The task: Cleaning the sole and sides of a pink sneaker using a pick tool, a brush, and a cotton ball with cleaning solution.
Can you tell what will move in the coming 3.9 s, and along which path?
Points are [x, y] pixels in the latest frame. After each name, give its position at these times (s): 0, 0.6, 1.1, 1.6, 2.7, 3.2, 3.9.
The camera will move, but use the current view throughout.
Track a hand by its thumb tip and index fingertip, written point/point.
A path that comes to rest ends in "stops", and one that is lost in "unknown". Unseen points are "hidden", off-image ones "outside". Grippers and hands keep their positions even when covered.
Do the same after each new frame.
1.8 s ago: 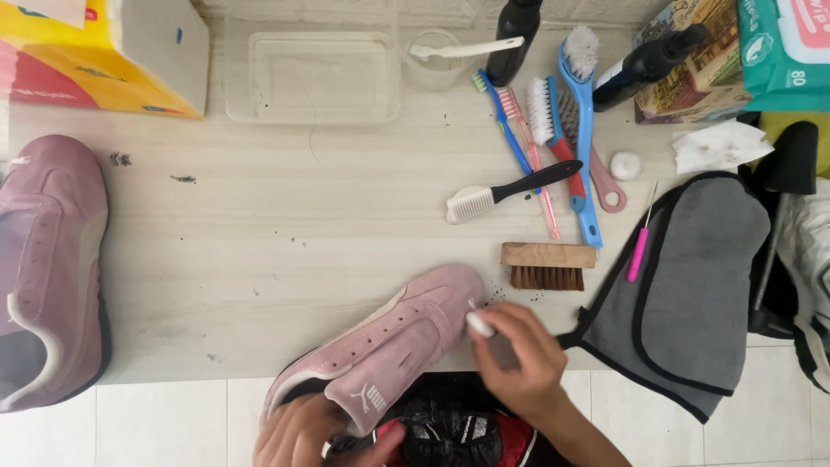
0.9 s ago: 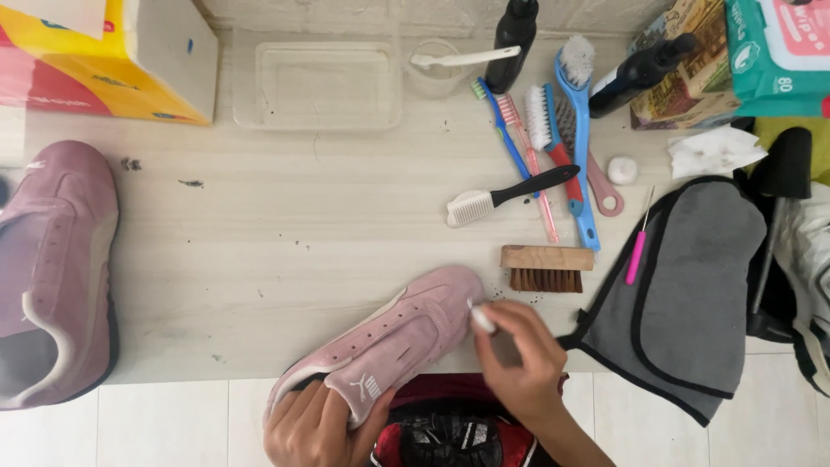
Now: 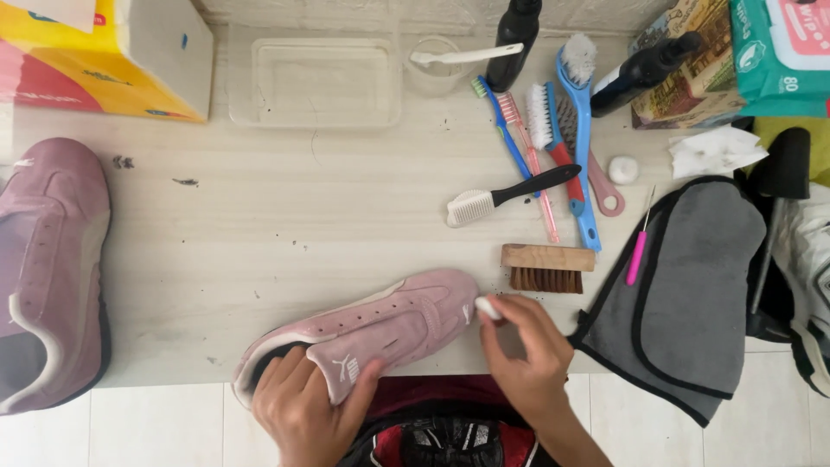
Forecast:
pink suede sneaker: [361, 337] [360, 331] [361, 335] [358, 338] [359, 344] [365, 356] [359, 358]
white cotton ball: [488, 309] [486, 314] [505, 305] [481, 303] [471, 319] [483, 311] [486, 309]
left hand: [378, 355]/[333, 397] [366, 343]/[333, 391] [366, 358]/[343, 389] [366, 365]/[344, 395] [364, 378]/[352, 395] [368, 393]/[349, 417] [372, 414]/[379, 414]
right hand: [480, 315]/[489, 298] [482, 324]/[490, 305] [499, 312]/[509, 295] [474, 307]/[481, 291] [466, 322]/[472, 309] [474, 317]/[484, 300] [492, 306]/[485, 303]

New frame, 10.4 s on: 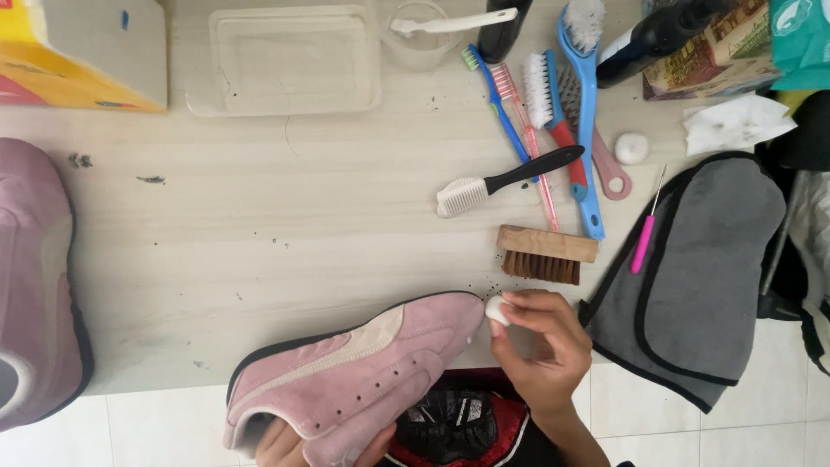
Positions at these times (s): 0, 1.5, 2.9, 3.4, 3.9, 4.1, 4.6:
pink suede sneaker: [353, 376] [355, 356] [354, 349] [354, 358] [355, 364] stops
white cotton ball: [498, 310] [466, 341] [572, 309] [582, 309] [593, 310] stops
wooden shoe brush: [546, 253] [546, 253] [546, 253] [538, 258] [538, 272] [456, 363] [439, 366]
left hand: [371, 402]/[396, 410] [382, 385]/[352, 402] [382, 377]/[333, 412] [392, 422]/[355, 390] [381, 414]/[349, 411] [384, 416]/[343, 420] [382, 419]/[350, 409]
right hand: [490, 321]/[503, 310] [457, 357]/[469, 349] [567, 310]/[586, 308] [547, 280]/[555, 233] [554, 290]/[556, 267] [490, 357]/[485, 334] [471, 370]/[455, 349]

